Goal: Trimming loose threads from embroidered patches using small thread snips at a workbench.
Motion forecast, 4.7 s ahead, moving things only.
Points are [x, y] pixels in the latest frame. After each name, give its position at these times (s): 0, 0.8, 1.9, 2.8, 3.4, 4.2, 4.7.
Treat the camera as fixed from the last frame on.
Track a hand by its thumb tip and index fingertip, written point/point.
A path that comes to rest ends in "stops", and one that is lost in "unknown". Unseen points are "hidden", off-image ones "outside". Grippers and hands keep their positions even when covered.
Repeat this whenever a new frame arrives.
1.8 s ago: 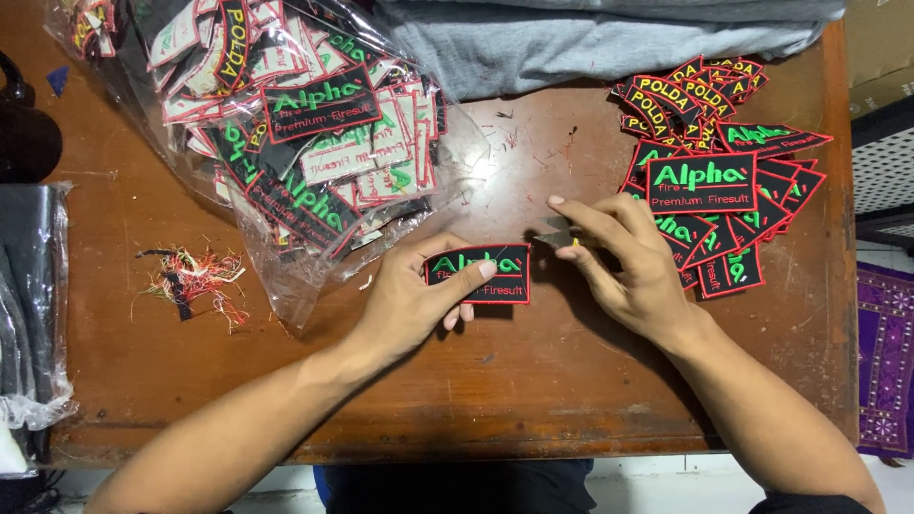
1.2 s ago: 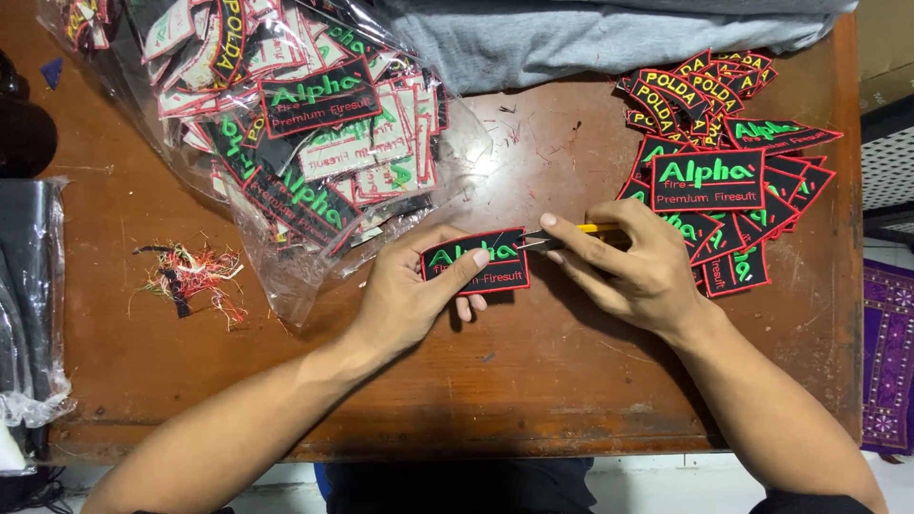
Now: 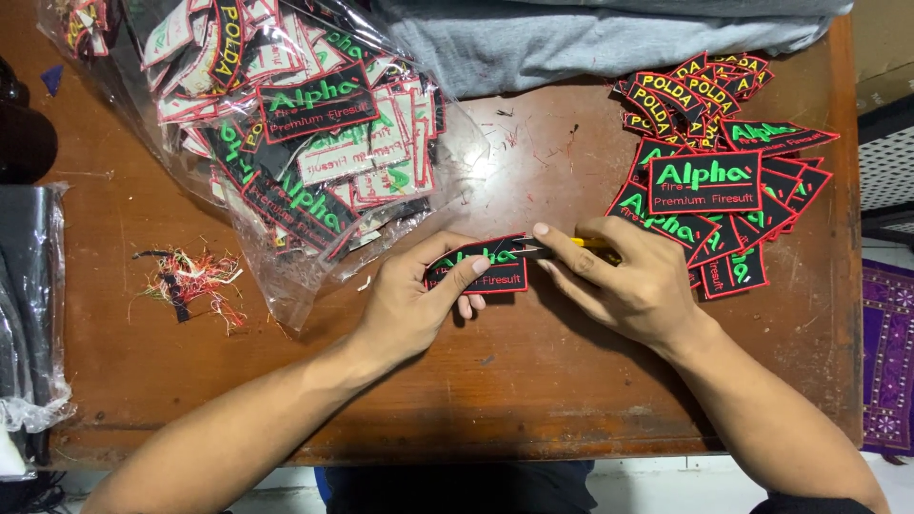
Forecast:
yellow and black thread snips: [566, 246] [569, 239] [566, 244] [609, 213] [574, 243] [562, 254] [561, 256]
right hand: [553, 259]/[541, 236] [560, 244]/[546, 228] [555, 251]/[542, 235] [603, 218]/[593, 182] [564, 251]/[554, 212] [550, 262]/[537, 254] [548, 266]/[537, 258]

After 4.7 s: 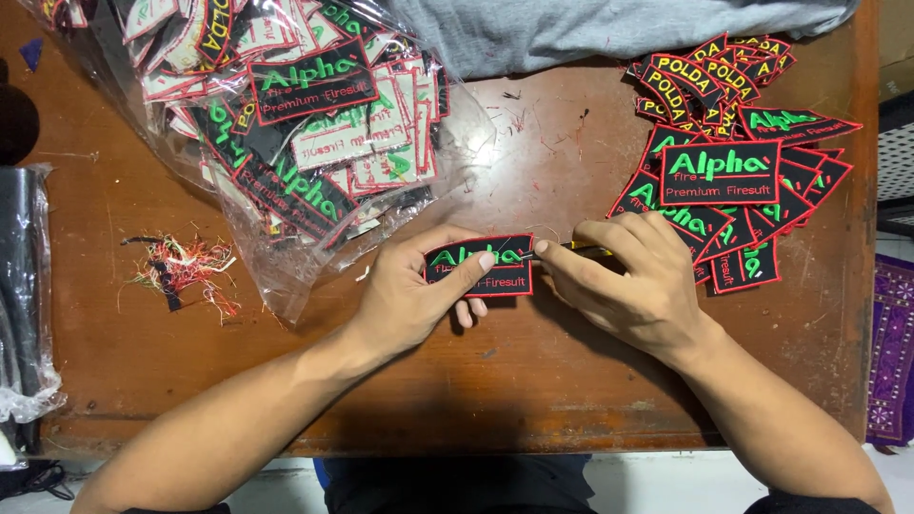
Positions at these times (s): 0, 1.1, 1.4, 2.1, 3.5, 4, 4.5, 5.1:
yellow and black thread snips: [568, 250] [569, 248] [569, 250] [579, 238] [565, 333] [546, 332] [573, 252] [571, 253]
right hand: [554, 259]/[544, 251] [557, 253]/[544, 247] [554, 257]/[542, 250] [568, 251]/[559, 237] [556, 363]/[516, 325] [534, 360]/[496, 327] [551, 265]/[540, 235] [551, 266]/[540, 238]

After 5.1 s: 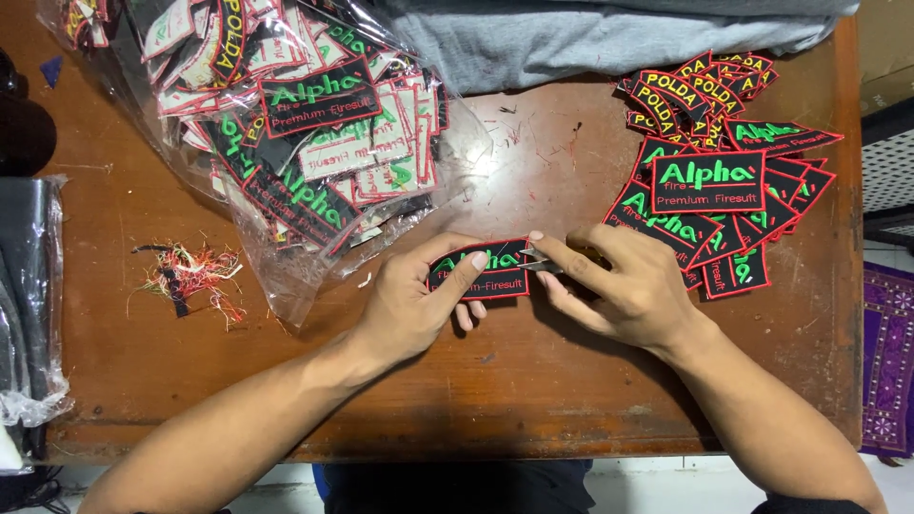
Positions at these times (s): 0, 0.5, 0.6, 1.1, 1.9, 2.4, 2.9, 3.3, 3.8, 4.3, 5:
left hand: [481, 264]/[497, 258] [485, 265]/[496, 259] [487, 264]/[498, 258] [485, 265]/[496, 257] [501, 280]/[497, 265] [496, 273]/[488, 268] [490, 273]/[479, 270] [506, 278]/[494, 272] [491, 273]/[484, 265] stops
right hand: [547, 271]/[536, 245] [548, 271]/[545, 249] [548, 271]/[543, 252] [549, 269]/[539, 251] [544, 278]/[534, 260] [543, 278]/[533, 260] [538, 278]/[524, 255] [540, 274]/[528, 251] [541, 271]/[530, 255] [556, 273]/[530, 261] [557, 279]/[527, 263]

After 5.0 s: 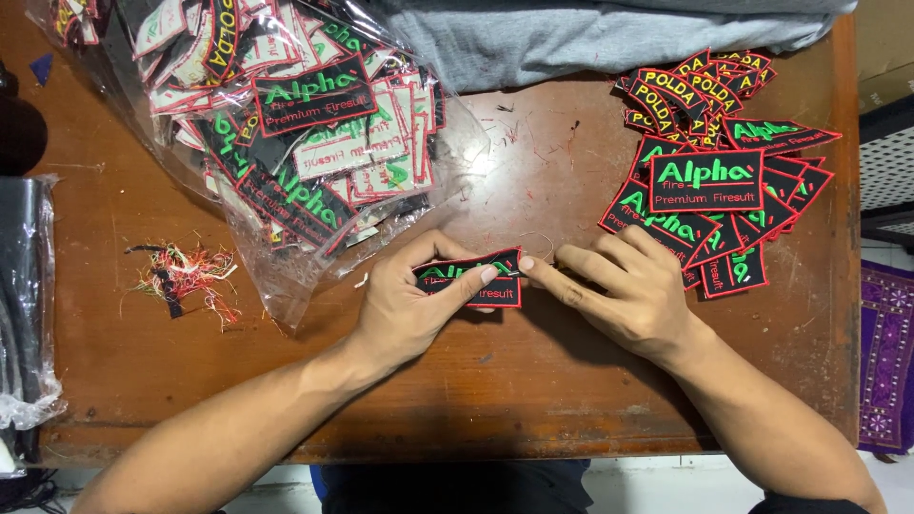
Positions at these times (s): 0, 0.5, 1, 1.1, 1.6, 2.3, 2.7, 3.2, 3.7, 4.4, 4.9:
right hand: [555, 279]/[526, 263] [553, 276]/[529, 261] [548, 272]/[526, 263] [548, 271]/[527, 262] [545, 273]/[524, 264] [547, 264]/[533, 251] [547, 256]/[530, 247] [554, 263]/[528, 251] [560, 266]/[526, 253] [544, 261]/[526, 250] [548, 265]/[524, 251]

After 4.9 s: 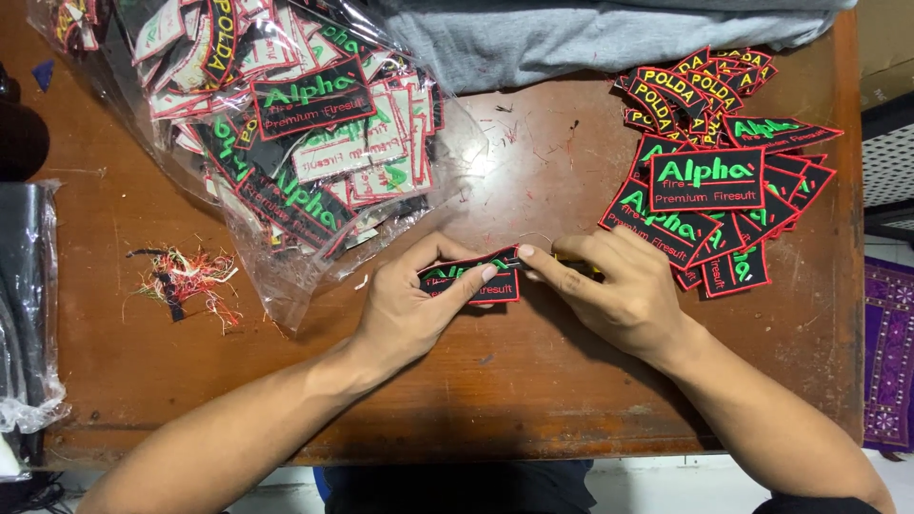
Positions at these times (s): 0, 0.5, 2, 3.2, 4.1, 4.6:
right hand: [546, 266]/[522, 252] [538, 260]/[530, 242] [543, 266]/[524, 257] [547, 257]/[537, 238] stops

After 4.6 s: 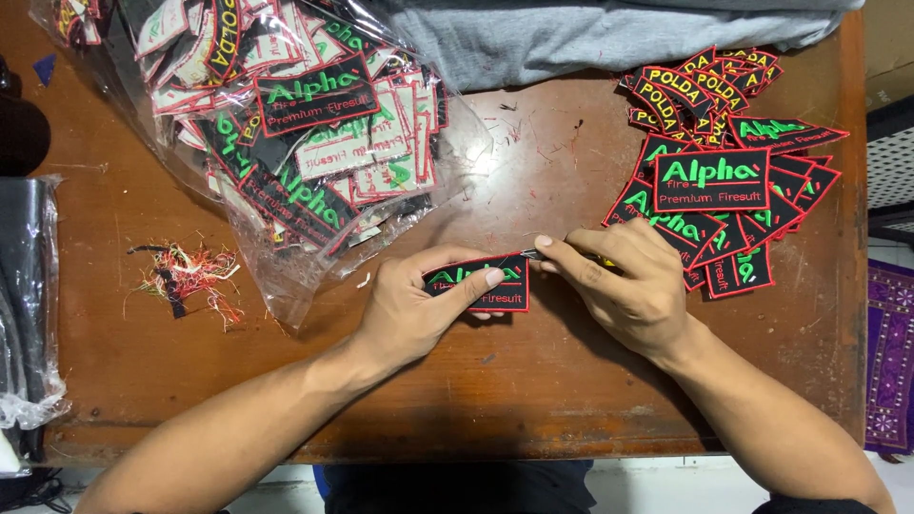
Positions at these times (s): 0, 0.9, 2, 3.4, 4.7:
black Alpha embroidered patch with red border: [476, 283] [479, 278] [495, 288] [490, 285] [489, 282]
yellow and black thread snips: [570, 254] [578, 246] [571, 261] [563, 271] [559, 272]
left hand: [494, 279]/[500, 265] [482, 261]/[498, 262] [497, 276]/[517, 257] [495, 273]/[506, 269] [500, 274]/[511, 269]
right hand: [551, 255]/[539, 243] [564, 249]/[551, 235] [549, 269]/[536, 247] [547, 272]/[530, 258] [541, 273]/[525, 262]

